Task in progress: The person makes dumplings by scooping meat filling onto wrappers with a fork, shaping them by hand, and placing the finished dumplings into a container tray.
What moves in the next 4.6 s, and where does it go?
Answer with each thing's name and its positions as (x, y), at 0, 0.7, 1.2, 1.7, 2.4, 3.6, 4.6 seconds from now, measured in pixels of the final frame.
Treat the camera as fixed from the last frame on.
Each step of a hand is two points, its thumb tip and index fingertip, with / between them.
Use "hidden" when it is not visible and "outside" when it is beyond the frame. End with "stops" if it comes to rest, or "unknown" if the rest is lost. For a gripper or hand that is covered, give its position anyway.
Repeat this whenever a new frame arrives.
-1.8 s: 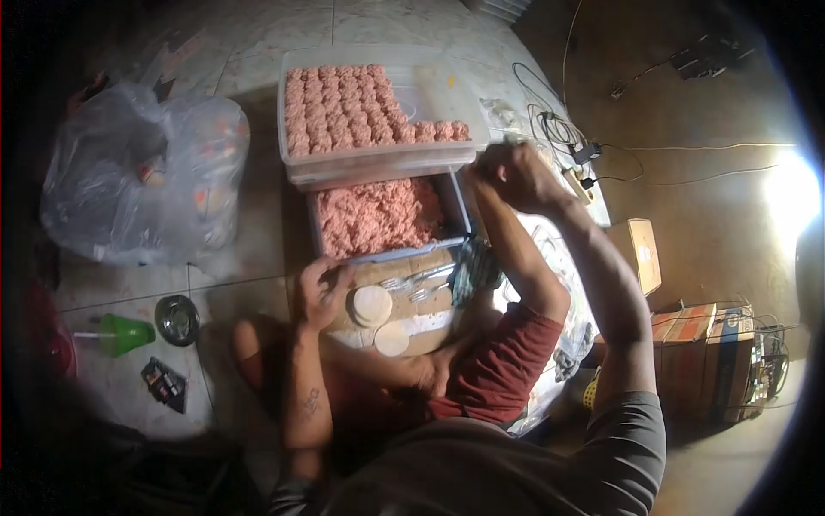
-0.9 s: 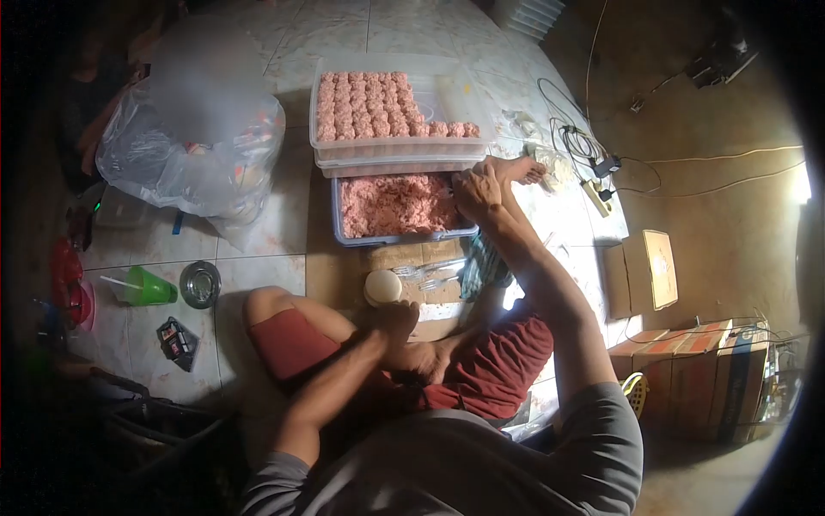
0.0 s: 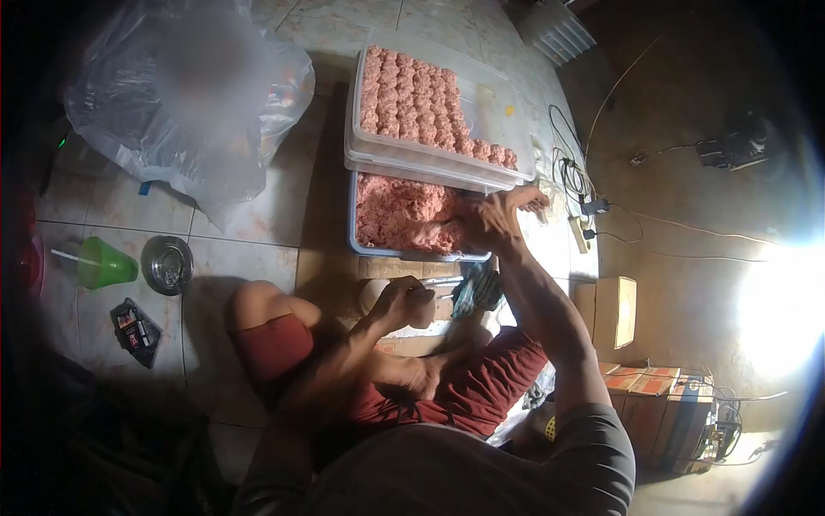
metal fork: (445, 222) (489, 231) (501, 233) (486, 243) (476, 229) (499, 243) (483, 225)
round dumpling wrapper: (421, 310) (449, 290) (446, 286) (436, 289) (391, 304) (383, 299) (453, 293)
left hand: (432, 294)/(423, 300) (409, 249)/(442, 260) (385, 244)/(437, 250) (383, 246)/(430, 254) (375, 274)/(393, 277) (363, 277)/(373, 274) (414, 243)/(454, 259)
right hand: (458, 223)/(455, 219) (503, 246)/(497, 241) (511, 250)/(504, 245) (502, 258)/(496, 254) (495, 233)/(492, 226) (521, 252)/(519, 243) (498, 236)/(493, 227)

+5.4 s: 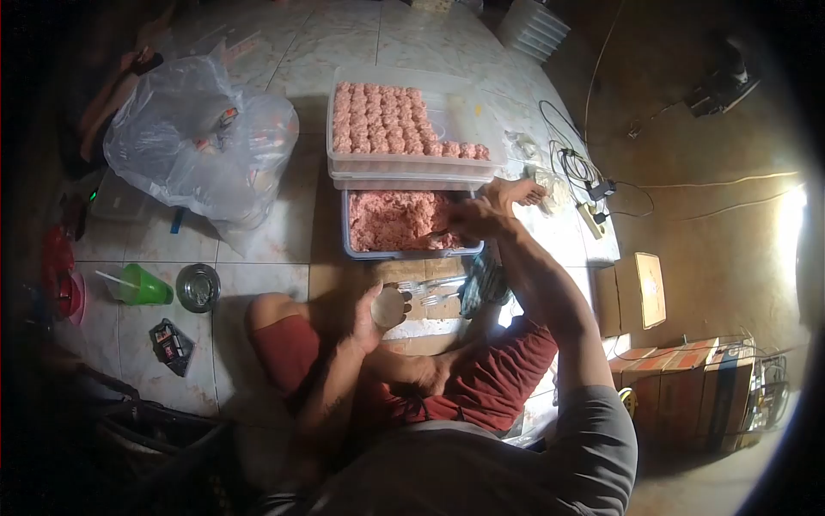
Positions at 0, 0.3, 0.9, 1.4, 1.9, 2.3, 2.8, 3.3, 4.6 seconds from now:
metal fork: (438, 233) (452, 242) (448, 256) (445, 277) (459, 237) (477, 219) (416, 283) (424, 271) (430, 279)
round dumpling wrapper: (388, 306) (391, 307) (419, 259) (365, 285) (386, 308) (397, 309) (390, 268) (392, 283) (402, 284)
left hand: (375, 282)/(399, 288) (378, 281)/(399, 288) (377, 222)/(431, 222) (329, 264)/(369, 257) (375, 275)/(396, 289) (381, 276)/(410, 289) (348, 241)/(400, 234) (363, 254)/(402, 260) (372, 248)/(415, 259)
right hand: (458, 226)/(455, 224) (464, 235)/(459, 232) (468, 268)/(461, 259) (472, 286)/(457, 270) (463, 234)/(463, 234) (494, 224)/(489, 218) (439, 293)/(427, 283) (455, 287)/(449, 274) (456, 293)/(442, 278)

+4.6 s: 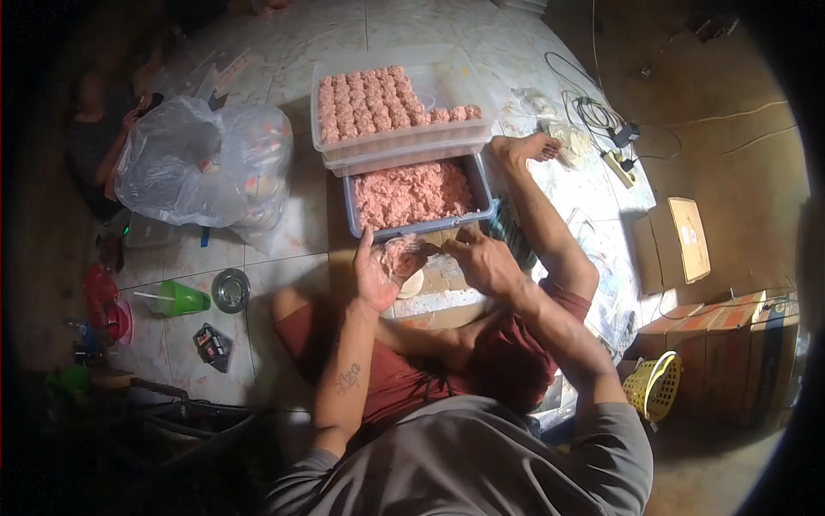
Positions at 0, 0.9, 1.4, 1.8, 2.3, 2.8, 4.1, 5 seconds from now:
metal fork: (431, 249) (421, 239) (452, 217) (447, 248) (444, 269) (435, 273) (424, 280) (421, 271)
left hand: (365, 227)/(412, 231) (366, 239)/(401, 223) (412, 265)/(412, 247) (417, 261)/(400, 247) (424, 280)/(401, 248) (420, 282)/(408, 260) (412, 277)/(402, 259) (420, 275)/(406, 273)
right hand: (460, 260)/(444, 247) (415, 261)/(409, 257) (458, 240)/(449, 244) (460, 265)/(453, 264) (452, 284)/(445, 285) (456, 292)/(448, 286) (454, 291)/(445, 284) (447, 286)/(431, 268)

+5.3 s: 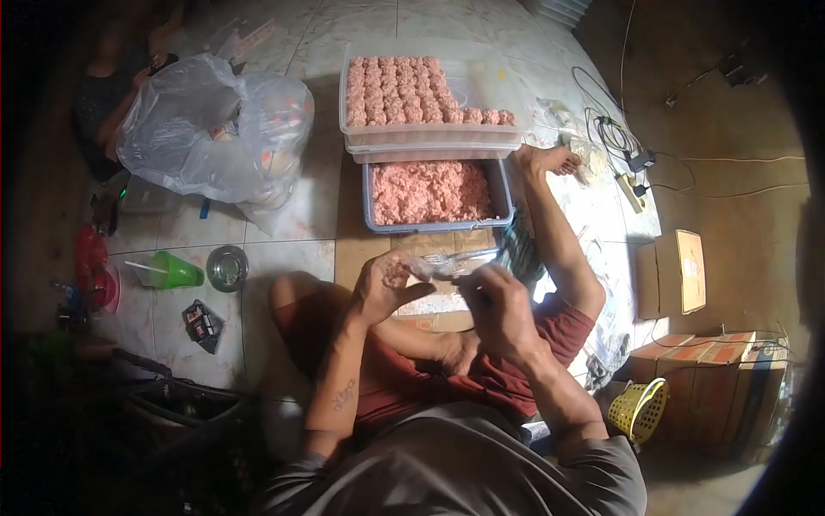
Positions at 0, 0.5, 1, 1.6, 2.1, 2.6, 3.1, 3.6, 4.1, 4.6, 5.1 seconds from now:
metal fork: (436, 273) (441, 286) (471, 206) (451, 244) (464, 258) (488, 232) (463, 277) (473, 270) (462, 282) (436, 282) (470, 194)
round dumpling wrapper: (397, 273) (417, 277) (394, 287) (405, 256) (402, 262) (381, 273) (412, 274) (410, 284) (415, 267) (426, 272) (419, 241)
left hand: (430, 289)/(420, 270) (437, 293)/(434, 271) (423, 298)/(403, 292) (443, 264)/(424, 251) (437, 269)/(416, 260) (417, 288)/(400, 271) (436, 283)/(423, 268) (438, 303)/(427, 291) (442, 284)/(427, 268) (448, 284)/(438, 267) (438, 251)/(435, 214)
right hand: (469, 291)/(467, 284) (470, 295)/(468, 290) (486, 213)/(476, 204) (487, 261)/(482, 252) (501, 277)/(497, 271) (511, 256)/(508, 248) (499, 296)/(492, 289) (498, 293)/(498, 285) (498, 313)/(485, 290) (471, 299)/(466, 290) (441, 237)/(439, 208)

